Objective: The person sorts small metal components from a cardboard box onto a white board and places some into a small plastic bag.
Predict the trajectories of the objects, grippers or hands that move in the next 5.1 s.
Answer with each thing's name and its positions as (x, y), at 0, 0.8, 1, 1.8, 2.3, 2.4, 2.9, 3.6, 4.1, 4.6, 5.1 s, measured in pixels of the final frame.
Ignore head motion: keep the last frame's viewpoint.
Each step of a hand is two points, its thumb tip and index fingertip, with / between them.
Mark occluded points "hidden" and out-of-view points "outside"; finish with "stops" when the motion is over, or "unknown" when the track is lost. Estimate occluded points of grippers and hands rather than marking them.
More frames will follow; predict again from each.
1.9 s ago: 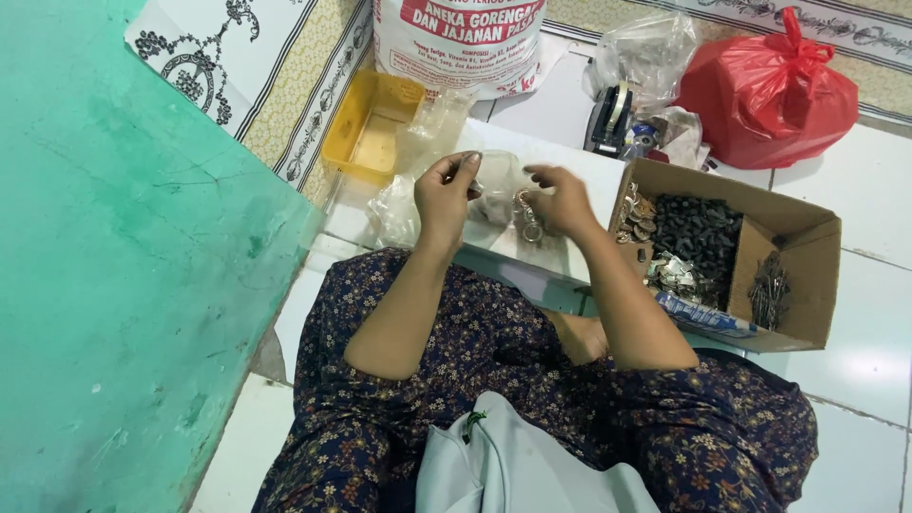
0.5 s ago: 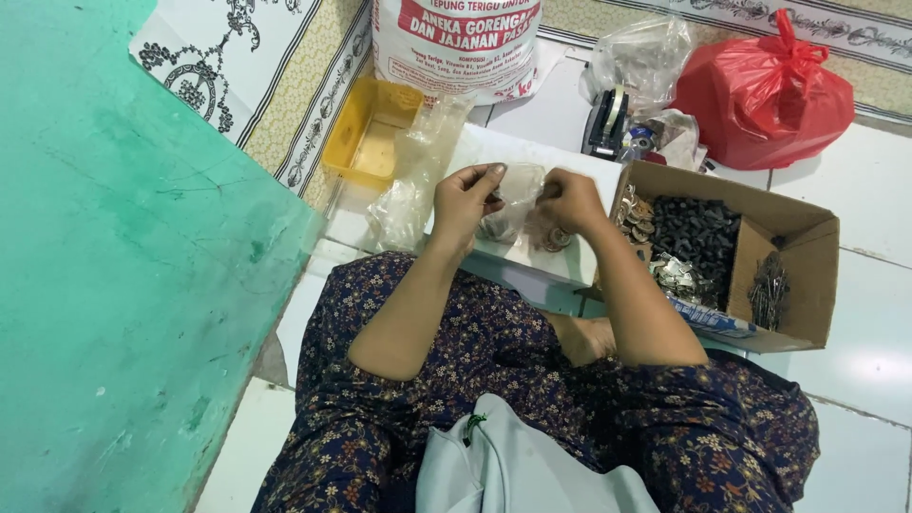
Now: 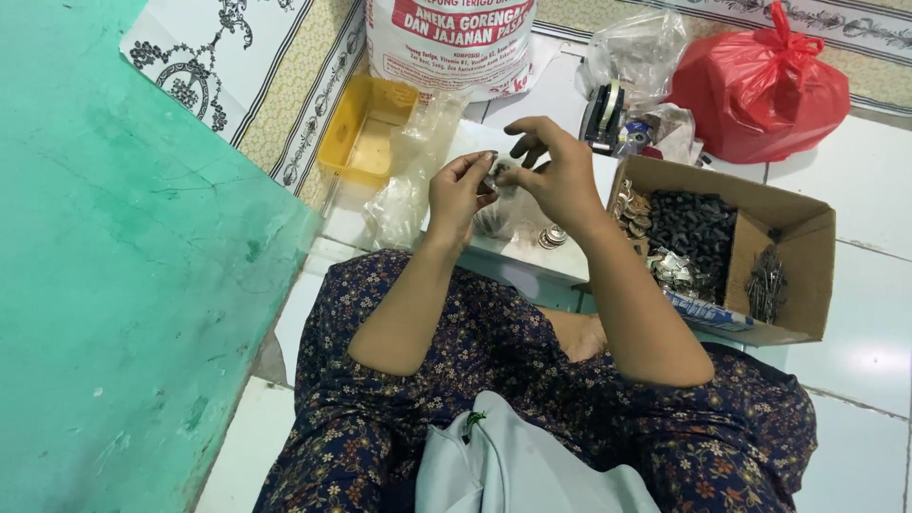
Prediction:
small clear plastic bag: (497, 204) (519, 200) (516, 198) (531, 204) (541, 201) (544, 204) (540, 218) (546, 220) (540, 230) (536, 231) (535, 236)
stack of round metal discs: (551, 237) (549, 228) (577, 171) hidden hidden hidden hidden hidden hidden hidden hidden
left hand: (491, 156)/(493, 157) (507, 168)/(507, 167) (505, 171)/(504, 170) (503, 182)/(501, 169) (518, 171)/(518, 168) (526, 179)/(529, 174) (537, 168)/(516, 144) (546, 189)/(527, 179) (520, 193)/(532, 187) (522, 178)/(516, 173) (522, 213)/(516, 191)
right hand: (497, 178)/(509, 132) (551, 233)/(548, 220) (577, 180)/(577, 157) (560, 173)/(558, 150) (571, 195)/(587, 177) (580, 194)/(592, 183) (572, 157)/(578, 136) (559, 183)/(567, 174) (575, 192)/(568, 181) (551, 203)/(562, 191) (553, 220)/(560, 203)

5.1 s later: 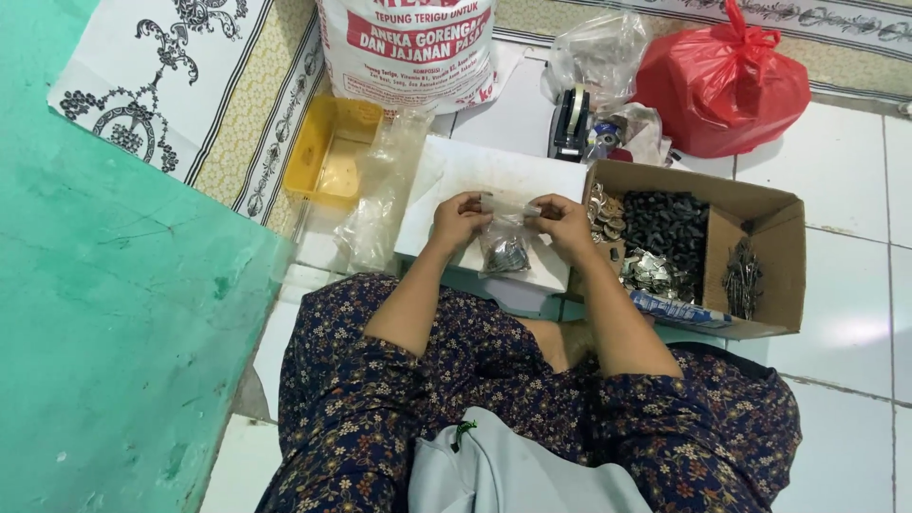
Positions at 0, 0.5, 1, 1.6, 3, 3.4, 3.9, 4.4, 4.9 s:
left hand: (491, 219)/(484, 198) (485, 228)/(501, 214) (502, 267)/(507, 229) (505, 265)/(506, 231) (503, 253)/(509, 240) (503, 253)/(510, 238) (503, 254)/(509, 238) (506, 252)/(512, 239) (504, 254)/(500, 250)
right hand: (521, 223)/(527, 206) (526, 230)/(522, 214) (511, 262)/(509, 229) (508, 259)/(507, 229) (574, 142)/(602, 141) (573, 157)/(603, 147) (575, 160)/(597, 150) (603, 137)/(606, 145) (511, 238)/(514, 239)

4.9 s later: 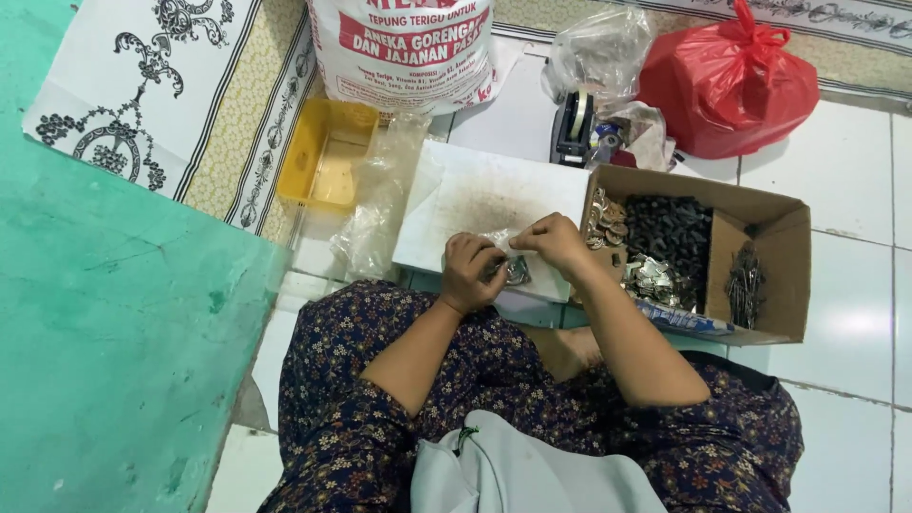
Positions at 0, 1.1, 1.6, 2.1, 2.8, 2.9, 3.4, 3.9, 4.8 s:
small clear plastic bag: (512, 262) (512, 260) (515, 251) (509, 259) (512, 240) (511, 240) (513, 245) (512, 249) (507, 251)
left hand: (507, 262)/(503, 258) (503, 240)/(496, 209) (510, 257)/(508, 232) (466, 238)/(465, 232) (502, 254)/(509, 238) (506, 266)/(522, 245) (503, 274)/(511, 232) (505, 273)/(511, 234) (496, 256)/(478, 245)
right hand: (514, 246)/(517, 246) (504, 276)/(539, 252) (512, 278)/(530, 247) (544, 246)/(549, 235) (511, 260)/(513, 249) (521, 258)/(521, 254) (516, 265)/(523, 234) (510, 265)/(517, 234) (511, 254)/(531, 242)

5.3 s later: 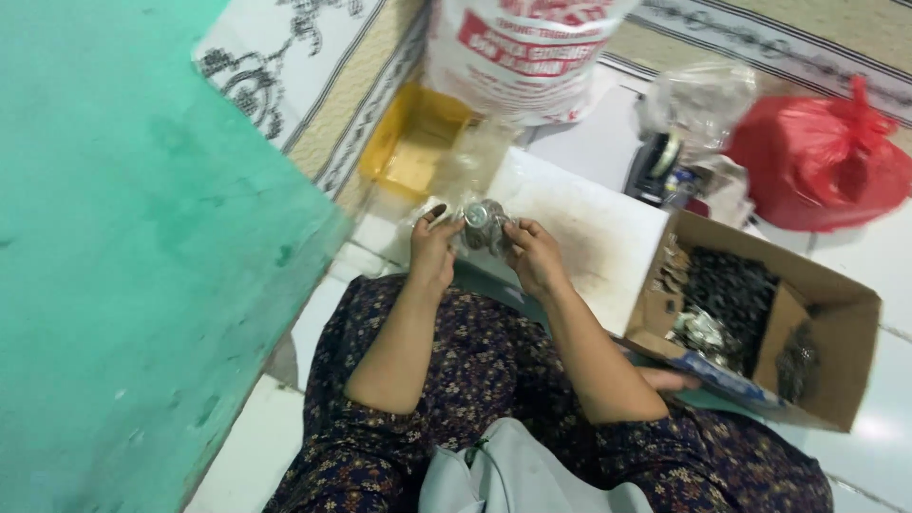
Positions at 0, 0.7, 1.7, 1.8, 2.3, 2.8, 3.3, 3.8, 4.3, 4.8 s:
small clear plastic bag: (482, 227) (374, 210) hidden hidden (396, 209) stops
handful of shiny metal discs: hidden hidden hidden hidden hidden hidden hidden hidden (664, 275) (680, 292)
left hand: (466, 220)/(443, 207) (356, 212)/(350, 209) (383, 213)/(380, 201) (403, 205)/(399, 191) (637, 268)/(644, 251) (650, 276)/(673, 247) (660, 263)/(667, 261) (665, 269)/(683, 257) (656, 267)/(646, 255) (666, 286)/(665, 270)
right hand: (503, 223)/(506, 220) (389, 215)/(393, 208) (395, 213)/(386, 200) (426, 211)/(415, 194) (657, 280)/(665, 261) (676, 291)/(687, 267) (671, 268)/(676, 249) (679, 274)/(683, 261) (661, 280)/(665, 276) (664, 307)/(678, 283)

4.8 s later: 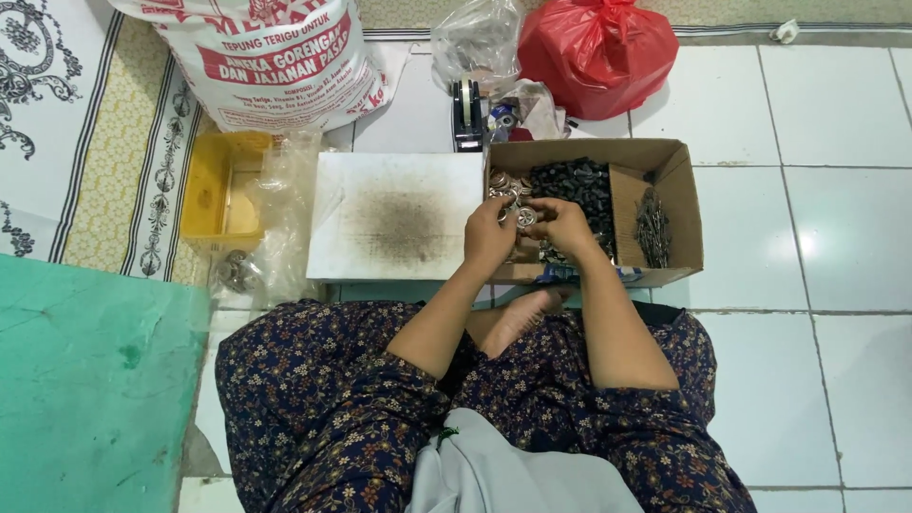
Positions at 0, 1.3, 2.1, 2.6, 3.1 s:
handful of shiny metal discs: (519, 214) (507, 210) (432, 211) (419, 206) (419, 206)
left hand: (514, 213)/(508, 199) (505, 216)/(491, 201) (433, 209)/(421, 208) (410, 193)/(399, 181) (515, 197)/(518, 182)
right hand: (526, 231)/(530, 204) (519, 221)/(523, 209) (447, 216)/(456, 211) (503, 189)/(511, 177) (528, 225)/(530, 202)

